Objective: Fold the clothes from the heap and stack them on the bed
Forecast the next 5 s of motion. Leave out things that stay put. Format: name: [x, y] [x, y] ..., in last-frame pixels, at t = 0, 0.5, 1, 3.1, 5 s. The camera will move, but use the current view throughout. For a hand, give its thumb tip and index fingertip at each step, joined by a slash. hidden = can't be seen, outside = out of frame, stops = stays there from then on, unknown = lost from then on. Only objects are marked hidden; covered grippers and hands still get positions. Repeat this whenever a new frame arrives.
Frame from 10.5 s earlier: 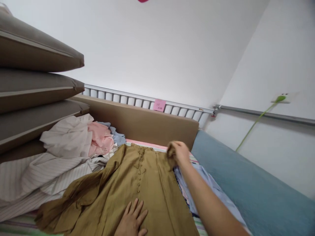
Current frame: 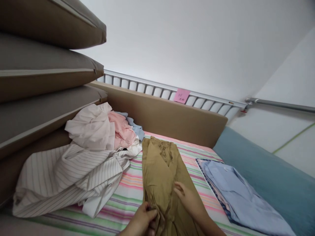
olive green blouse: [166, 189] [166, 184] [167, 182] [191, 220] [183, 230]
left hand: [160, 207]/[155, 209] [161, 209]/[162, 210] [162, 219]/[160, 216] outside/[152, 231] outside
right hand: [176, 189]/[175, 183] [177, 172]/[176, 175] [149, 167]/[152, 160] outside unknown

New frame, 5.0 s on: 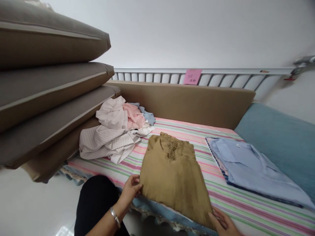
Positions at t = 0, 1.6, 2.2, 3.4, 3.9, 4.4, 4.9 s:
left hand: [141, 183]/[138, 176] [144, 185]/[142, 184] [152, 182]/[155, 185] [153, 170]/[153, 170] [152, 174]/[153, 172] stops

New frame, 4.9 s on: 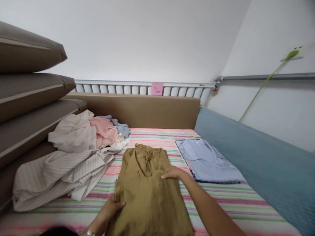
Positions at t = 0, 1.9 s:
olive green blouse: [147, 191] [146, 198]

